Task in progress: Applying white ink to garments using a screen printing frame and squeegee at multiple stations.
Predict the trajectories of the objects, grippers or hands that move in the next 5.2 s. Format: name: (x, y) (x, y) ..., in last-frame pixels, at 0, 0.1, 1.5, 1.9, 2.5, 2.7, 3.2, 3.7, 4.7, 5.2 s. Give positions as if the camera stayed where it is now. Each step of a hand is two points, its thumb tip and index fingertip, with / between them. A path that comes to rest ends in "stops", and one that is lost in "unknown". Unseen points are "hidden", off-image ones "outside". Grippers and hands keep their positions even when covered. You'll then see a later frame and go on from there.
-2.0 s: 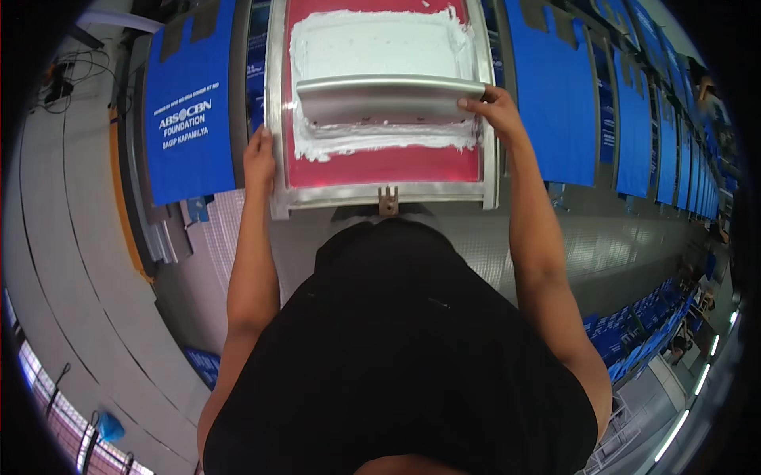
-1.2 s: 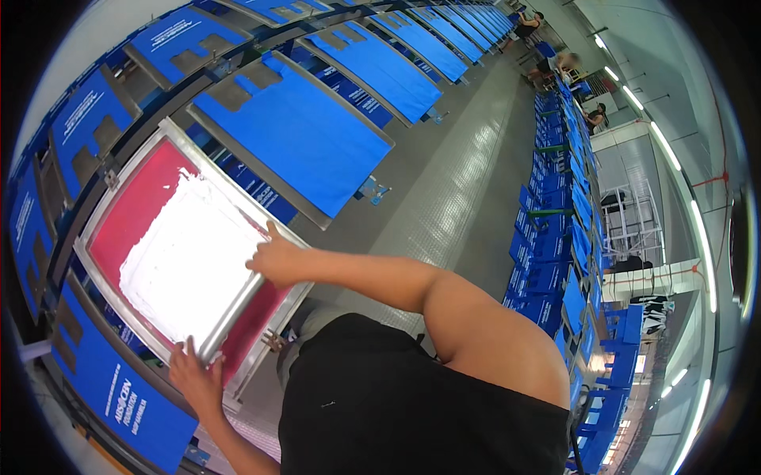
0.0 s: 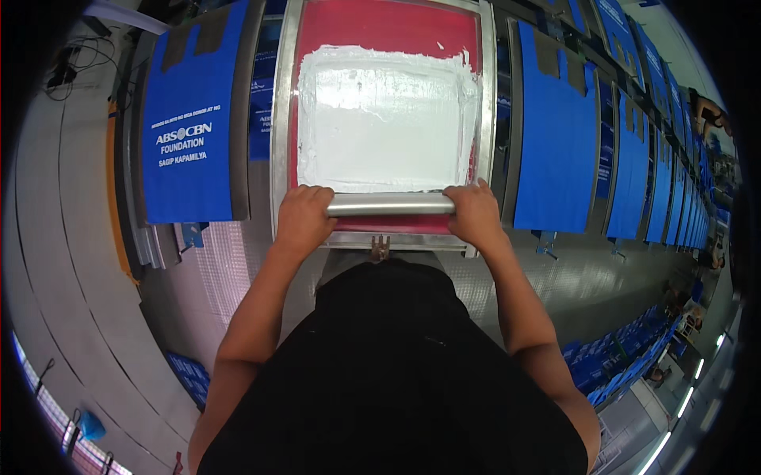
metal screen printing frame with red mesh: (385, 116) (385, 116) (385, 116) (385, 116) (385, 116) (385, 116) (384, 120) (387, 120) (523, 146) (561, 165)
metal-handled squeegee: (390, 203) (387, 217) (389, 114) (388, 209) (379, 49) (382, 53) (372, 78) (385, 197) (533, 184) (563, 191)
left hand: (327, 222)/(331, 200) (327, 230)/(330, 213) (329, 124)/(327, 109) (325, 207)/(330, 186) (320, 74)/(298, 51) (368, 257)/(354, 264) (391, 265)/(390, 279) (385, 250)/(381, 265) (440, 195)/(419, 177) (500, 206)/(482, 193)
right hand: (461, 219)/(451, 202) (458, 225)/(447, 209) (453, 133)/(445, 118) (457, 208)/(445, 189) (465, 60)/(448, 44) (457, 65)/(444, 48) (442, 90)/(423, 72) (447, 208)/(444, 186) (585, 214)/(584, 200) (602, 210)/(601, 199)

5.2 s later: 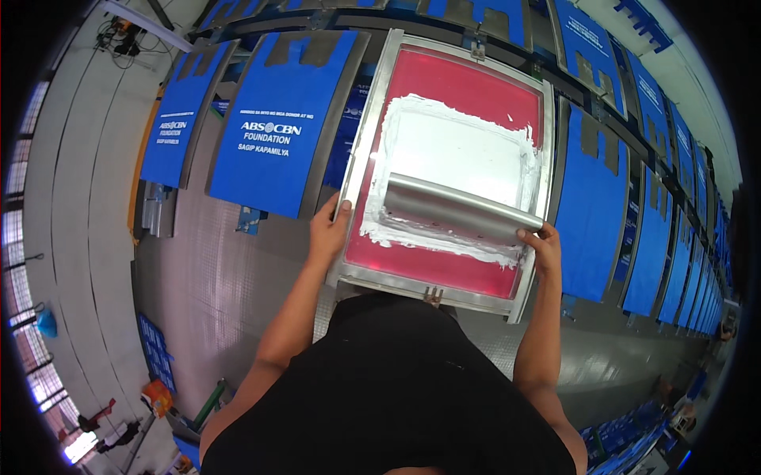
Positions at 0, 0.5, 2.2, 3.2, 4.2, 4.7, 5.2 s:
metal-handled squeegee: (461, 208) (449, 207) (451, 229) (440, 273) (441, 268) (445, 247) (453, 166)
left hand: (349, 203)/(343, 194) (321, 217)/(315, 208) (343, 221)/(321, 197) (374, 272)/(381, 257) (381, 262)/(390, 247) (374, 250)/(383, 229) (395, 165)/(385, 146)
right hand: (520, 235)/(523, 223) (513, 223)/(512, 210) (515, 251)/(517, 233) (500, 285)/(494, 268) (500, 277)/(493, 257) (510, 265)/(501, 242) (520, 195)/(506, 175)

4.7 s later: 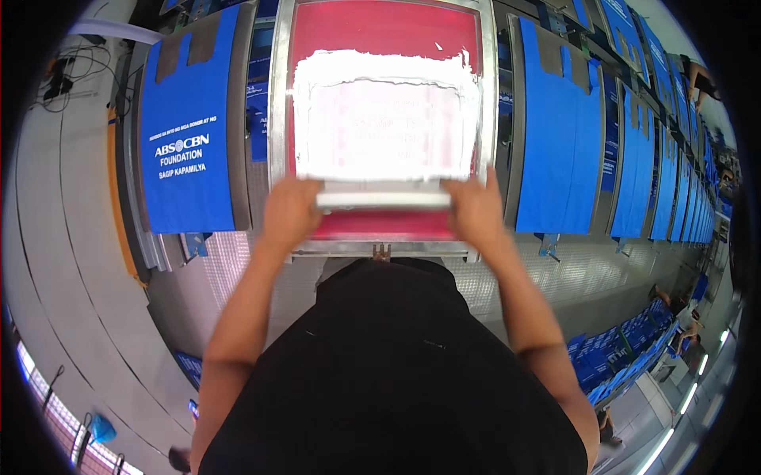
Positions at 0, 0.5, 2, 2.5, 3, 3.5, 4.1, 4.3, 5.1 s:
metal screen printing frame with red mesh: (385, 121) (385, 121) (383, 120) (385, 118) (378, 128) (413, 130) (403, 127) stops
metal-handled squeegee: (384, 196) (381, 116) (365, 81) (380, 203) (382, 153) (419, 163) (406, 152) (406, 151) (403, 198)
left hand: (317, 208)/(321, 188) (323, 126)/(311, 111) (390, 275)/(389, 287) (384, 257)/(380, 268) (256, 180)/(248, 177) (301, 173)/(298, 163) (300, 166)/(293, 159) (302, 166)/(297, 158) (350, 200)/(352, 189)
right hand: (459, 206)/(445, 184) (460, 134)/(444, 115) (433, 92)/(412, 71) (443, 213)/(439, 194) (458, 163)/(459, 151) (479, 182)/(484, 167) (470, 166)/(473, 154) (469, 168)/(472, 156) (463, 209)/(454, 195)

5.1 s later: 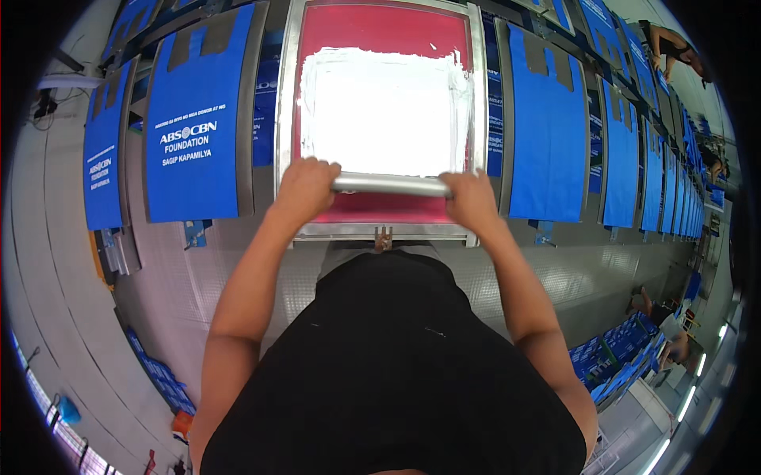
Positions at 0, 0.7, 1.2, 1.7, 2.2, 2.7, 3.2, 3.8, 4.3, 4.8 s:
metal-handled squeegee: (390, 184) (389, 192) (389, 161) (391, 202) (390, 172) (390, 95) (392, 74) (373, 52) (379, 114) (381, 183)
left hand: (330, 189)/(331, 177) (330, 204)/(331, 192) (329, 170)/(335, 161) (333, 210)/(343, 193) (326, 176)/(333, 164) (343, 105)/(334, 87) (349, 81)/(338, 68) (384, 250)/(382, 263) (394, 253)/(389, 270) (382, 241)/(374, 260)
right hand: (456, 194)/(445, 179) (455, 198)/(445, 183) (449, 175)/(437, 156) (448, 207)/(437, 189) (457, 181)/(443, 166) (453, 110)/(441, 95) (452, 88)/(441, 75) (441, 65)/(429, 46) (435, 131)/(414, 113) (455, 188)/(456, 169)

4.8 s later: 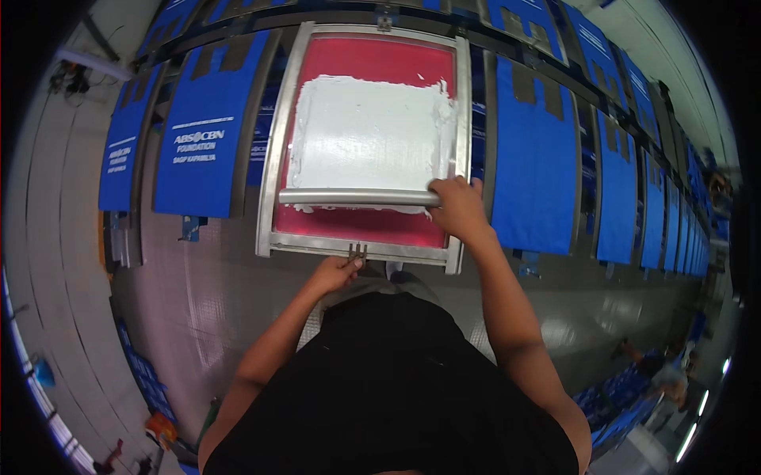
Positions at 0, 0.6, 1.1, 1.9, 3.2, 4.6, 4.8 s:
metal-handled squeegee: (364, 197) (390, 164) (388, 168) (386, 167) (376, 197) (384, 110) (375, 215)
left hand: (363, 258)/(354, 276) (284, 170)/(274, 163) (284, 177)/(281, 171) (288, 173)/(282, 167) (318, 204)/(324, 183) (343, 115)/(335, 105) (320, 218)/(325, 202)
right hand: (435, 208)/(436, 190) (453, 176)/(454, 169) (448, 179)/(451, 169) (446, 179)/(451, 170) (444, 210)/(435, 194) (442, 125)/(433, 111) (441, 225)/(428, 207)

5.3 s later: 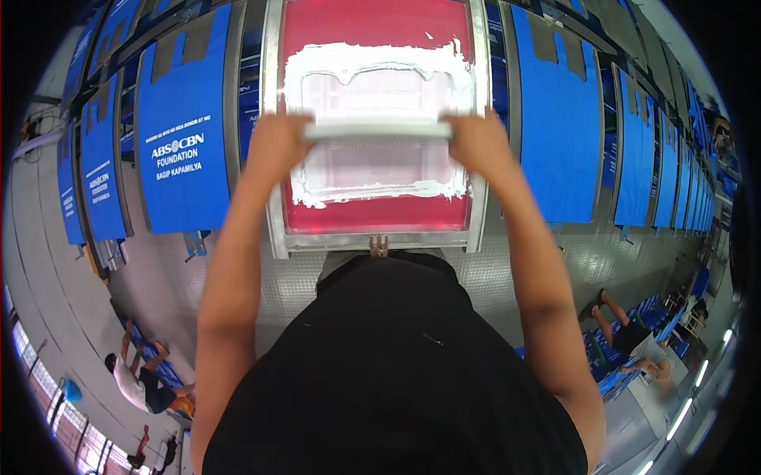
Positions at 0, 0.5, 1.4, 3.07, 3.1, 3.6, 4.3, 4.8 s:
metal screen printing frame with red mesh: (377, 116) (377, 116) (377, 112) (551, 140) stops
metal-handled squeegee: (378, 129) (377, 61) (358, 64) (559, 175) (559, 174) (558, 162) (570, 206) (558, 126)
left hand: (320, 141)/(310, 129) (328, 76)/(314, 64) (387, 263)/(386, 278) (468, 176)/(450, 163) (477, 177)/(459, 165) (478, 160)/(457, 152) (545, 211)/(550, 192) (522, 134)/(529, 116)
right hand: (458, 141)/(444, 125) (451, 74)/(436, 59) (427, 65)/(404, 46) (597, 193)/(596, 181) (600, 193)/(599, 180) (598, 175)/(594, 163) (596, 212)/(594, 200) (585, 142)/(580, 131)

